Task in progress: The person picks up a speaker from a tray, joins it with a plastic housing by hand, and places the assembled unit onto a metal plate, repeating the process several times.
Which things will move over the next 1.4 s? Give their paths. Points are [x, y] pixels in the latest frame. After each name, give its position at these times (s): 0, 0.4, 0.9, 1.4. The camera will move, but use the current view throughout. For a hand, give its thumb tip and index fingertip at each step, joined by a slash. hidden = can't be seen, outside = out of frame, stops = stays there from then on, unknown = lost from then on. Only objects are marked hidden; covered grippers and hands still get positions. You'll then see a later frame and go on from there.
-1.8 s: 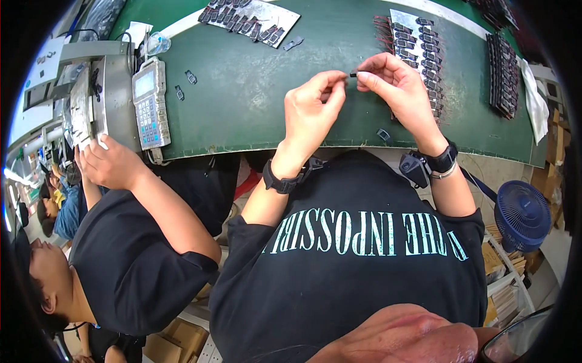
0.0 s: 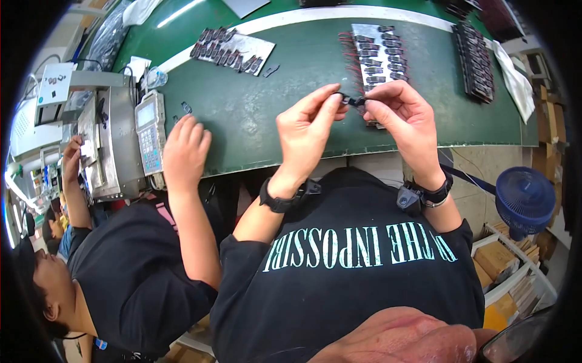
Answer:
small black speaker: [360, 103] [338, 91] [340, 90] [347, 96]
black plastic housing: [346, 99] [336, 89] [337, 88] [345, 94]
left hand: [335, 98]/[335, 85] [330, 93]/[334, 86] [331, 93]/[335, 87] [339, 99]/[341, 95]
right hand: [377, 100]/[373, 88] [350, 91]/[348, 84] [349, 93]/[346, 85] [352, 99]/[345, 85]

